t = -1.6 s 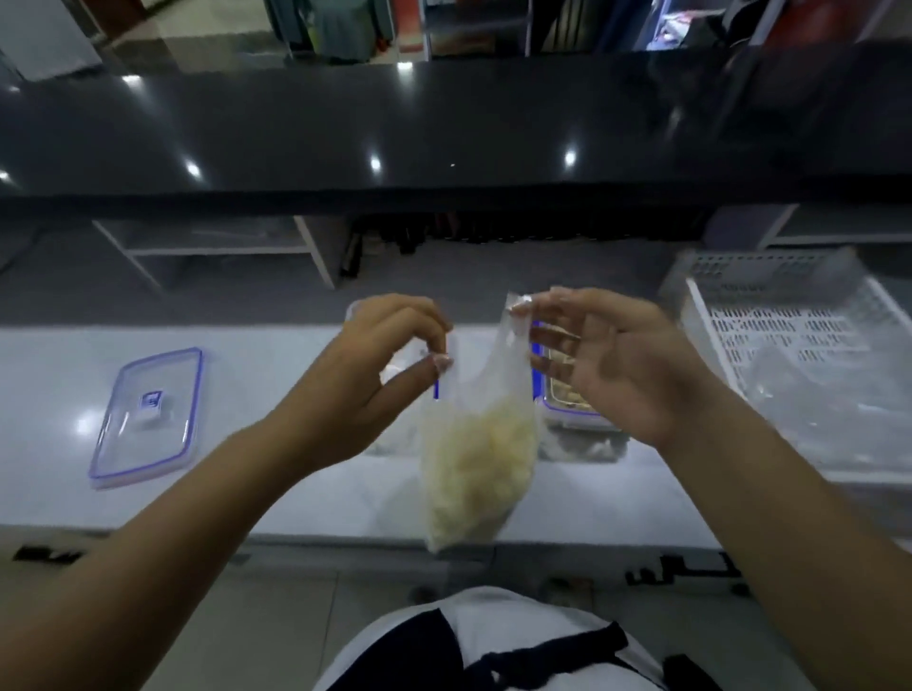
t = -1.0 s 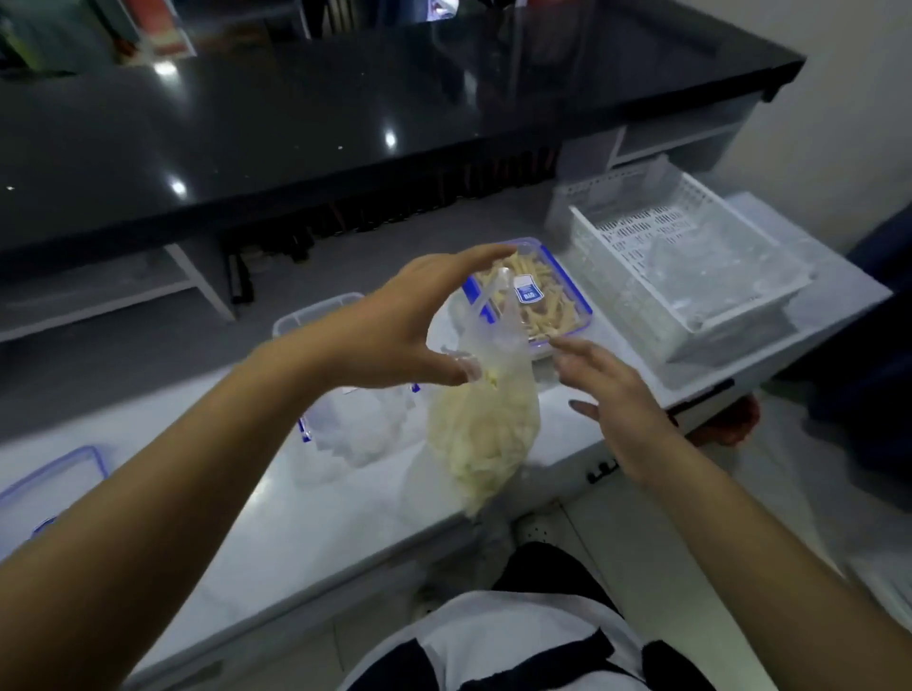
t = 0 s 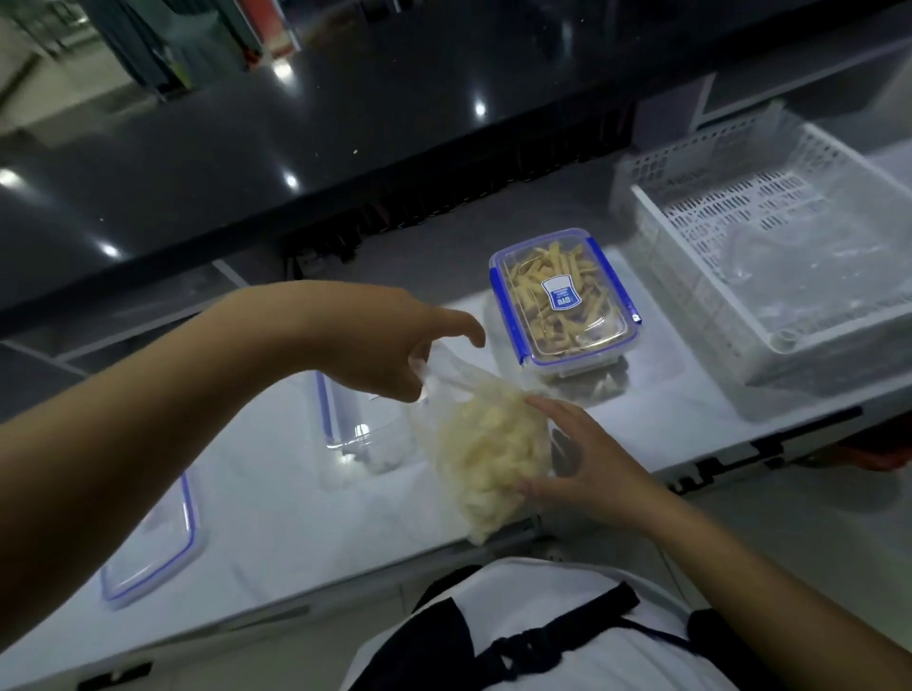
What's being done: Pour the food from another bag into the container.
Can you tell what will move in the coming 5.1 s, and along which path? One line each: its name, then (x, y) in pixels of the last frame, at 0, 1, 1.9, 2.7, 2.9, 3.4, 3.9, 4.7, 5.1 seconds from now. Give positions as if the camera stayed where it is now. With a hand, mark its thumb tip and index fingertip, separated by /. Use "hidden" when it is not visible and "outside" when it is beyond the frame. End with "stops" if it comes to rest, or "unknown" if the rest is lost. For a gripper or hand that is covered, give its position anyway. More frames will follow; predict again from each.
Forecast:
clear plastic food bag: (484, 445) (379, 355) (296, 340) (382, 349) (375, 347) (378, 344) (385, 343) (360, 336) (338, 349)
left hand: (426, 381)/(497, 333) (363, 241)/(372, 173) (102, 217)/(92, 181) (261, 356)/(247, 333) (255, 353)/(241, 332) (262, 372)/(256, 362) (295, 391)/(296, 390) (304, 393)/(306, 392) (300, 328)/(306, 304)
right hand: (512, 488)/(519, 393) (491, 386)/(498, 354) (398, 339)/(376, 352) (434, 322)/(445, 302) (434, 315)/(442, 298) (436, 310)/(442, 298) (434, 296)/(438, 283) (394, 270)/(393, 249) (364, 286)/(361, 262)

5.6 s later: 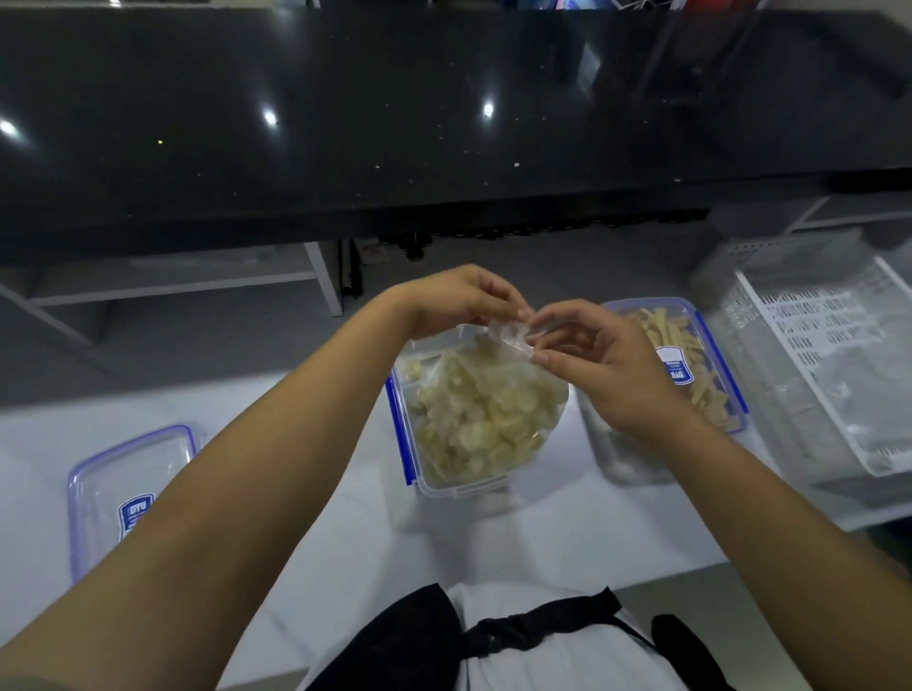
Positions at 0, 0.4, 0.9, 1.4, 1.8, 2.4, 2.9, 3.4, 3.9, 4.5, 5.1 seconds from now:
clear plastic food bag: (492, 399) (489, 387) (471, 362) (473, 354) (465, 357) (459, 406) (478, 397) (486, 389) (484, 394) (484, 351) (476, 350)
left hand: (519, 321)/(531, 327) (462, 289)/(472, 290) (420, 237)/(433, 229) (415, 291)/(427, 285) (399, 357)/(417, 337) (420, 488)/(388, 409) (394, 394)/(401, 389) (424, 411)/(427, 394) (425, 412)/(436, 402) (426, 406)/(422, 371) (421, 412)/(432, 388)
right hand: (531, 359)/(530, 327) (550, 374)/(557, 364) (548, 359)/(552, 354) (528, 398)/(540, 370) (548, 428)/(551, 411) (556, 352)/(551, 329) (565, 361)/(556, 359) (538, 419)/(542, 427) (536, 412)/(531, 405) (559, 398)/(557, 390) (546, 396)/(543, 392)

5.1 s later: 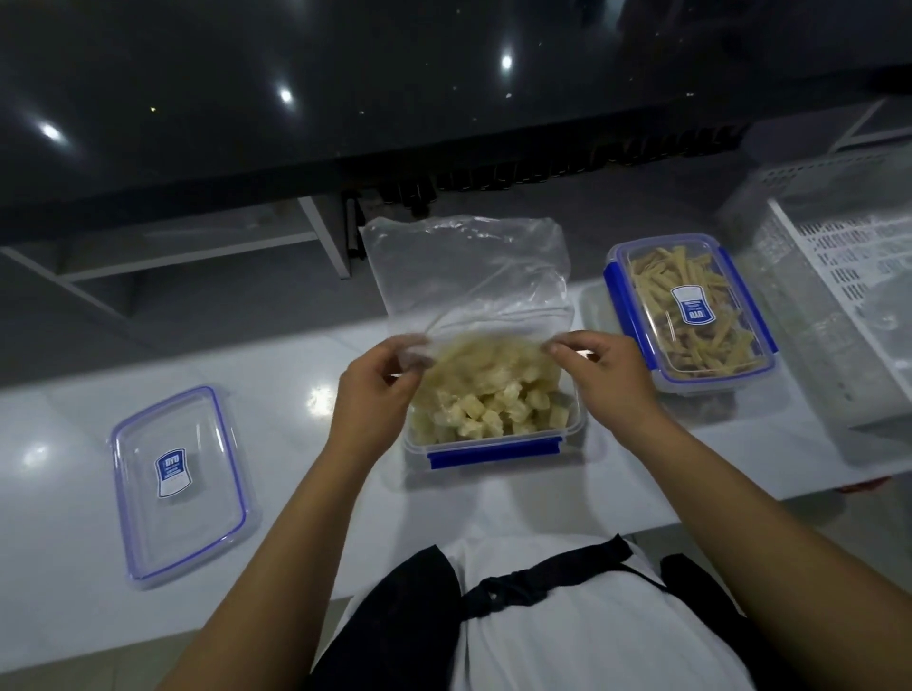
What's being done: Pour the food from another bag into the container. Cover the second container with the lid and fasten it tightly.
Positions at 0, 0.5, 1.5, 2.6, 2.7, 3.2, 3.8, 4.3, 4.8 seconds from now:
clear plastic food bag: (473, 296) (479, 283) (495, 284) (766, 291) (848, 267) outside (887, 291) (883, 268) (883, 268)
left hand: (421, 362)/(429, 336) (412, 367)/(425, 339) (410, 345)/(415, 311) (651, 300)/(685, 240) (743, 281)/(799, 216) (907, 270)/outside outside/(822, 276) (863, 270)/(787, 222) (449, 451)/(409, 443)
right hand: (549, 340)/(545, 336) (545, 334)/(535, 340) (567, 318)/(567, 310) (905, 328)/outside outside outside (892, 283)/(878, 254) outside/(897, 182) (529, 391)/(498, 329)

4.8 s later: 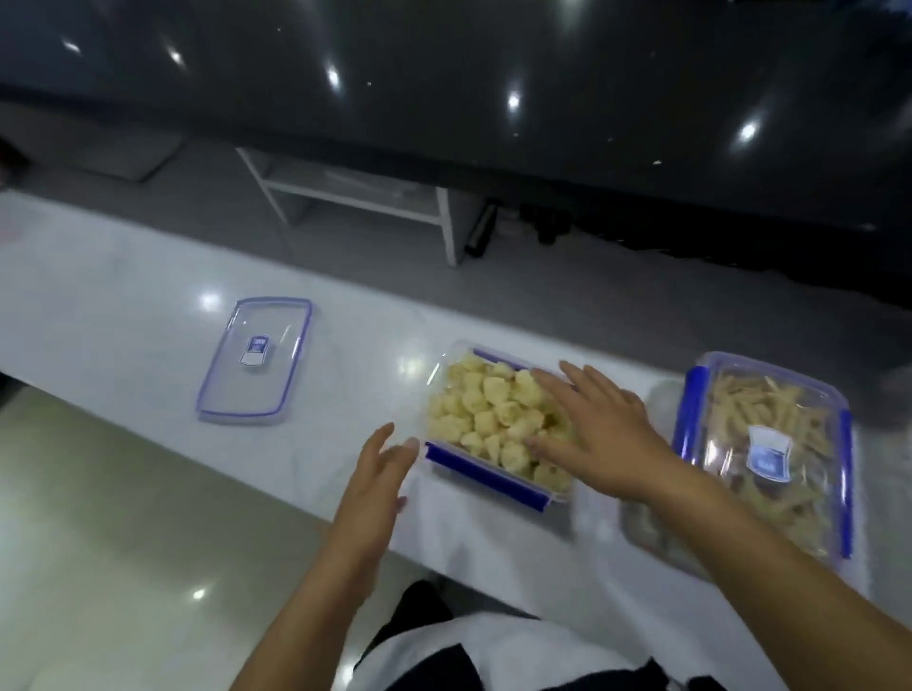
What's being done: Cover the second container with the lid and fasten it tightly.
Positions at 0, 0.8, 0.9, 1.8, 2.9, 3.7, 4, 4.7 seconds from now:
clear container with blue latches: (499, 425) (482, 409) (482, 411) (469, 409) (484, 410) (525, 437) (524, 438) (512, 432)
clear blue-rimmed lid: (256, 358) (256, 358) (256, 358) (285, 360) (501, 397) (533, 423) (541, 427) (539, 434)
left hand: (425, 442)/(405, 419) (465, 343)/(477, 335) (460, 356)/(475, 342) (232, 366)/(230, 345) (443, 379)/(444, 353) (474, 442)/(477, 403) (474, 441)/(484, 399) (461, 416)/(477, 387)
right hand: (528, 435)/(536, 368) (446, 452)/(512, 397) (452, 450)/(523, 398) (247, 385)/(279, 336) (463, 431)/(515, 386) (469, 464)/(548, 387) (477, 459)/(552, 387) (464, 455)/(543, 397)

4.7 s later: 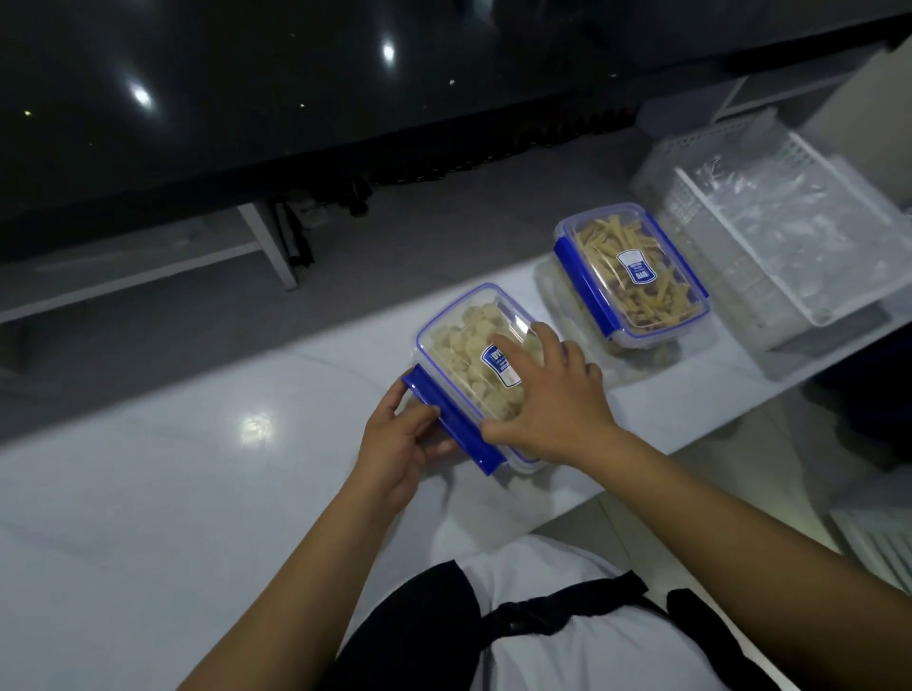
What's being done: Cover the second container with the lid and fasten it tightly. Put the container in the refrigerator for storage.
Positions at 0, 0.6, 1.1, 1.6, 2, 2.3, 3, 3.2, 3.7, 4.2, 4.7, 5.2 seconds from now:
clear container with blue latches: (492, 382) (491, 385) (475, 402) (478, 402) (478, 402) (478, 402) (481, 403) (479, 402) (485, 398) (801, 461) outside outside
clear blue-rimmed lid: (499, 369) (494, 374) (477, 389) (481, 388) (482, 388) (481, 390) (482, 391) (479, 390) (486, 386) (866, 466) outside outside
left hand: (442, 404)/(432, 371) (436, 400)/(426, 373) (436, 401)/(403, 353) (436, 402)/(403, 353) (436, 402)/(401, 356) (438, 403)/(408, 353) (450, 435)/(401, 373) (453, 433)/(409, 367) (451, 422)/(437, 383) (772, 483)/(738, 403) outside outside
right hand: (482, 429)/(496, 335) (474, 422)/(489, 339) (490, 415)/(489, 347) (511, 388)/(521, 360) (516, 382)/(522, 352) (514, 378)/(522, 346) (514, 465)/(541, 366) (513, 451)/(532, 374) (560, 379)/(544, 394) outside/(884, 487) outside outside

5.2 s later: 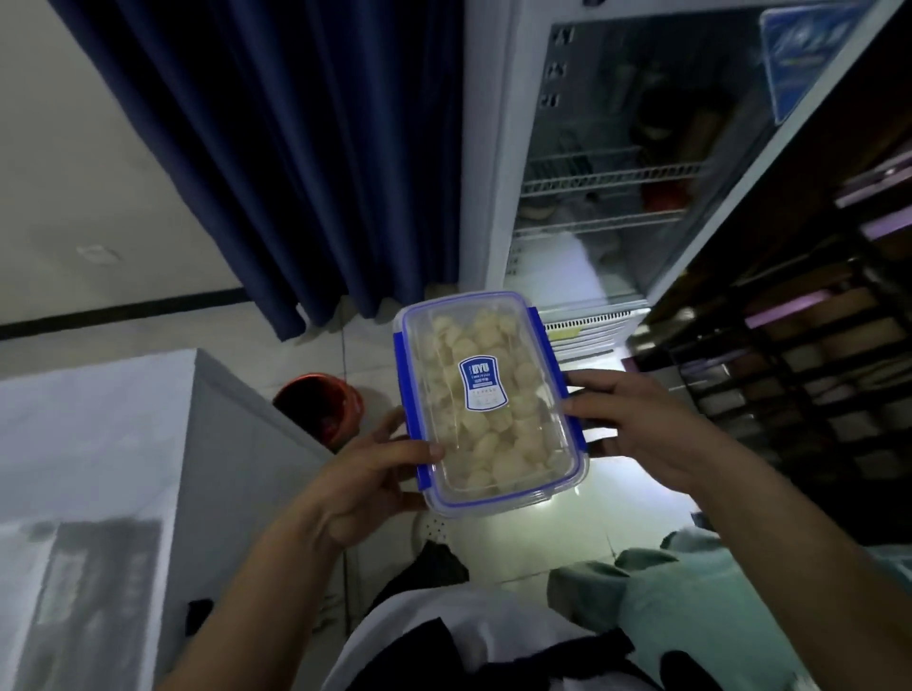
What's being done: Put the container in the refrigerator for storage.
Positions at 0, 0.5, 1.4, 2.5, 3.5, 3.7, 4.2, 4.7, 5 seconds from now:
clear container with blue latches: (489, 406) (470, 240) (478, 234) (574, 292) (657, 176) (649, 134) (631, 111) (628, 121) (628, 124)
clear blue-rimmed lid: (486, 392) (468, 227) (472, 221) (575, 276) (657, 164) (648, 123) (630, 101) (628, 110) (627, 111)
glass refrigerator door: (641, 157) (641, 157) (598, 152) (843, 256) (822, 279) stops
left hand: (446, 459)/(445, 407) (448, 263)/(440, 267) (471, 266)/(447, 261) (542, 313)/(543, 313) (633, 197)/(606, 180) (631, 149)/(605, 142) (612, 128)/(602, 127) (612, 144)/(598, 131) (627, 164)/(607, 135)
right hand: (560, 406)/(541, 379) (531, 186)/(530, 191) (513, 129)/(503, 108) (794, 367)/(784, 333) (706, 182)/(704, 168) (700, 135)/(690, 135) (651, 143)/(660, 120) (639, 157)/(640, 136) (642, 167)/(645, 140)

